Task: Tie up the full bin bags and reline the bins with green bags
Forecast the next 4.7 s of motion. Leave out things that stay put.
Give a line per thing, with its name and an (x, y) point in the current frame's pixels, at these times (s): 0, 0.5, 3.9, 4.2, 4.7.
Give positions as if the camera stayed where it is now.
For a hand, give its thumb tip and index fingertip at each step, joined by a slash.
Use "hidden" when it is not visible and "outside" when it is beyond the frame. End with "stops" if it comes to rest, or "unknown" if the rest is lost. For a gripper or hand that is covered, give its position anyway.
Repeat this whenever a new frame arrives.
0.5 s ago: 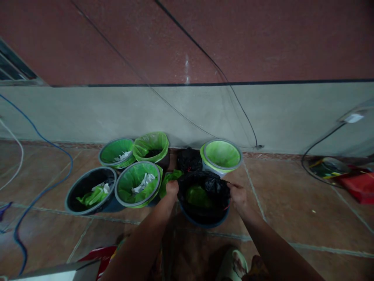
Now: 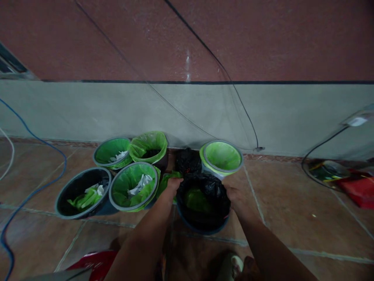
black bin bag with red drawstring: (203, 199) (203, 196) (204, 203) (206, 208) (208, 208)
right hand: (223, 184)/(221, 191) (226, 180)/(226, 175) unknown

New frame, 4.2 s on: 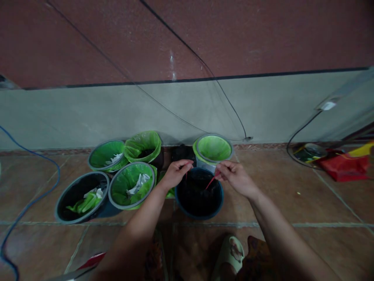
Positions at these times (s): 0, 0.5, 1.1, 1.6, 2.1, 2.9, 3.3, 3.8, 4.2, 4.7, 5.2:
left hand: (191, 165)/(194, 168) (198, 163)/(201, 166) (201, 171)/(202, 176) (202, 182)/(206, 180) (202, 183)/(208, 173) (205, 186)/(205, 191) (210, 191)/(208, 197) (204, 181)/(205, 184) (201, 184)/(206, 187) (205, 179)/(207, 181) (200, 178)/(203, 182)
right hand: (215, 165)/(216, 173) (212, 163)/(213, 169) (201, 170)/(200, 170) (202, 178)/(202, 183) (210, 173)/(209, 178) (199, 174)/(198, 175) (214, 156)/(215, 158) (211, 192)/(211, 198) (210, 182)/(203, 180) (207, 184)/(199, 181) (215, 179)/(209, 180)

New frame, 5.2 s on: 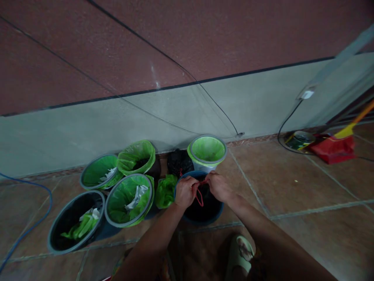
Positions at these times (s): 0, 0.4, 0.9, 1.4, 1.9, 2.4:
right hand: (211, 181)/(206, 183) (216, 185)/(211, 186) (207, 182)/(203, 186) (208, 180)/(199, 175) (204, 187)/(199, 187) (205, 187)/(202, 190)

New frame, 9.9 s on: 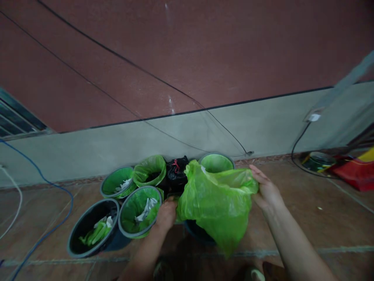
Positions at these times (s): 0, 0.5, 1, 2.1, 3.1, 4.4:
green plastic bin bag: (217, 203) (215, 200) (214, 214) (210, 206) (202, 229) (202, 227)
left hand: (172, 211)/(179, 210) (154, 207)/(156, 205) (209, 187)/(201, 185) (187, 215)/(193, 207) (177, 203)/(183, 195) (178, 197)/(181, 193)

